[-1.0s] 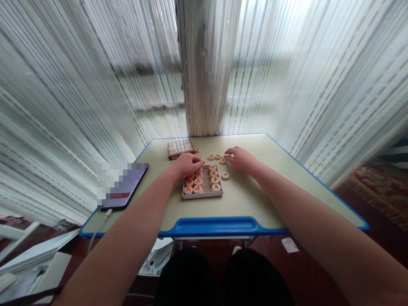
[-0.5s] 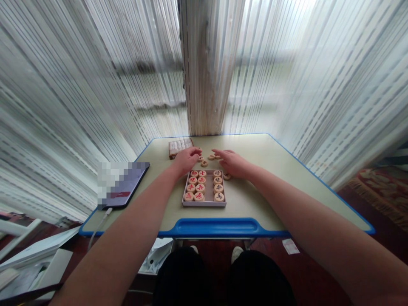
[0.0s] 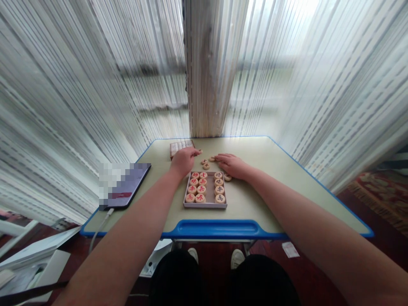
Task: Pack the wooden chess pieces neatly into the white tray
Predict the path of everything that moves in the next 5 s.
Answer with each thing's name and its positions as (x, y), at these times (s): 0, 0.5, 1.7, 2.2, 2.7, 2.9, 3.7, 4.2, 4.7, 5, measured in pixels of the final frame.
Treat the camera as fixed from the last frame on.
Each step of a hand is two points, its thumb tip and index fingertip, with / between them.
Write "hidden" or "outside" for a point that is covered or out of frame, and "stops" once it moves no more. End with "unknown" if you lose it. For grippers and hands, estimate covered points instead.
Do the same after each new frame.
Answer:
round wooden chess piece: (200, 151) (200, 151) (212, 144) (211, 164) (210, 174) (210, 176) stops
left hand: (192, 155)/(200, 153) (193, 157)/(197, 160) (198, 162)/(201, 166) (202, 163)/(208, 165) (203, 164)/(207, 168) stops
right hand: (219, 162)/(214, 156) (222, 158)/(217, 157) (207, 149)/(204, 146) (214, 172)/(210, 165) (216, 176)/(207, 172) (215, 176)/(207, 174) (213, 179)/(211, 184) (212, 179)/(212, 184) (212, 181)/(213, 186) (209, 183)/(210, 187)

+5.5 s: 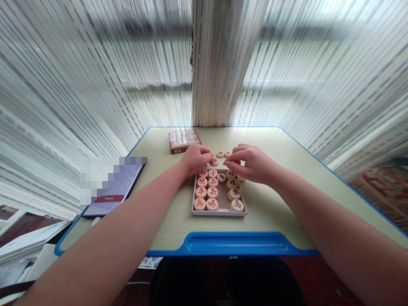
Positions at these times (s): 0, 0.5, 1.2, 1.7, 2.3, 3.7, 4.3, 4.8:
round wooden chess piece: (237, 159) (237, 159) (236, 158) (225, 155) (222, 156) (222, 155) (222, 169) (221, 174)
left hand: (211, 156)/(214, 162) (202, 155)/(210, 156) (209, 153)/(205, 152) (226, 161)/(222, 153) (223, 164)/(223, 153) (225, 161)/(223, 156) (222, 150)/(220, 157) (224, 155)/(221, 161)
right hand: (226, 163)/(224, 168) (246, 149)/(237, 151) (235, 157)/(230, 158) (228, 161)/(222, 154) (228, 159)/(223, 157) (228, 160)/(223, 157) (225, 174)/(224, 171) (222, 178)/(222, 176)

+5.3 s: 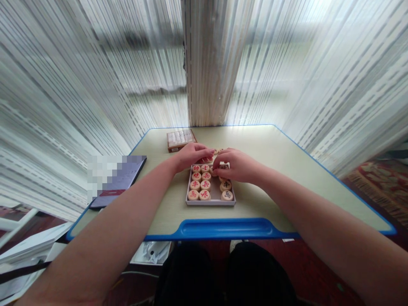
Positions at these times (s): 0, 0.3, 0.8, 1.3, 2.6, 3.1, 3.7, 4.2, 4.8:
left hand: (216, 152)/(212, 159) (216, 153)/(213, 159) (215, 152)/(212, 159) (211, 156)/(213, 159) (209, 156)/(212, 157) (203, 153)/(208, 155) (203, 155)/(207, 157) (206, 156)/(211, 155) (217, 157)/(211, 149)
right hand: (216, 170)/(214, 171) (216, 169)/(213, 172) (215, 171)/(212, 172) (217, 174)/(215, 174) (223, 153)/(220, 154) (231, 151)/(226, 149) (226, 155)/(225, 156) (225, 154)/(221, 152) (217, 156)/(214, 149)

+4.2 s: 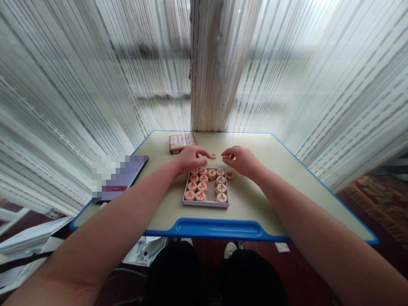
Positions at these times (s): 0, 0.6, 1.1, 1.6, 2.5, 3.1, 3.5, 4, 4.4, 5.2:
round wooden chess piece: (226, 157) (214, 156) (214, 157) (212, 180) stops
round wooden chess piece: (230, 175) (230, 175) (230, 175) hidden hidden hidden hidden hidden (234, 170) (218, 157)
left hand: (205, 160)/(210, 159) (215, 161)/(210, 153) (213, 160)/(213, 157) (204, 151)/(203, 156) (204, 151)/(203, 157) (204, 151)/(202, 158) (204, 152)/(201, 159) (206, 155)/(206, 156) (206, 156)/(206, 159) (218, 163)/(217, 154)
right hand: (223, 159)/(220, 157) (215, 160)/(213, 153) (214, 160)/(214, 157) (215, 181)/(210, 178) (214, 183)/(215, 190) (214, 182)/(216, 189) (213, 182)/(217, 189) (229, 175)/(225, 171) (237, 173)/(229, 172) (217, 161)/(221, 156)

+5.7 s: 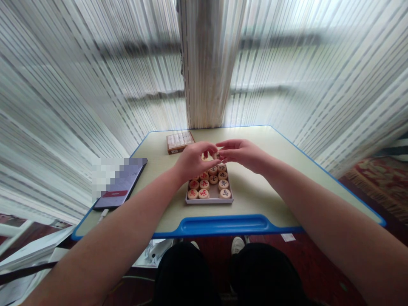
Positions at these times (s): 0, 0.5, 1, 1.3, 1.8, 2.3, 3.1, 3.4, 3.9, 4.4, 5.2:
round wooden chess piece: (219, 156) (216, 153) (217, 153) (216, 164) (214, 167) (214, 156) (213, 177) stops
left hand: (220, 160)/(216, 154) (218, 161)/(216, 148) (217, 159)/(216, 151) (218, 169)/(217, 163) (215, 174)/(215, 168) (216, 165)/(213, 161) (213, 157)/(207, 161) (212, 157)/(206, 161) (212, 158)/(204, 163) (208, 160)/(204, 165) (205, 151)/(203, 157)
right hand: (218, 154)/(214, 148) (218, 154)/(218, 152) (219, 151)/(220, 150) (220, 149)/(222, 149) (218, 167)/(218, 165) (215, 164)/(212, 159) (219, 174)/(213, 175) (215, 176)/(213, 175) (212, 179)/(212, 175) (212, 178)/(209, 168) (222, 149)/(215, 147)

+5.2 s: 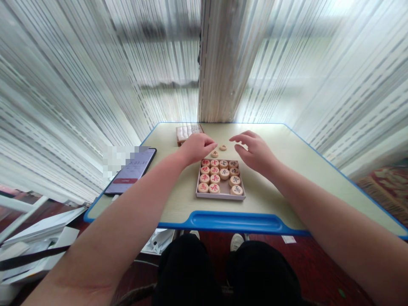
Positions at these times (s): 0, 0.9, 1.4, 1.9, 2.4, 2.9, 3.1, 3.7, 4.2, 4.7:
round wooden chess piece: (222, 148) (229, 150) (230, 148) (227, 148) (224, 146) (225, 148) (228, 146) (226, 146) (228, 148) (225, 173)
round wooden chess piece: (214, 155) (213, 152) (207, 149) (211, 143) hidden hidden hidden hidden hidden (209, 145)
left hand: (217, 145)/(214, 151) (206, 152)/(215, 155) (211, 153)/(211, 149) (214, 148)/(215, 137) (224, 152)/(223, 135) (227, 154)/(229, 143) (229, 153)/(231, 142) (228, 155)/(231, 144) (229, 157)/(232, 146) (213, 149)/(212, 141)
right hand: (236, 145)/(228, 142) (232, 151)/(228, 150) (230, 148)/(226, 144) (226, 152)/(226, 145) (228, 150)/(228, 151) (231, 152)/(225, 154) (230, 151)/(226, 147) (228, 150)/(226, 151) (228, 151)/(226, 146) (228, 176)/(222, 171)

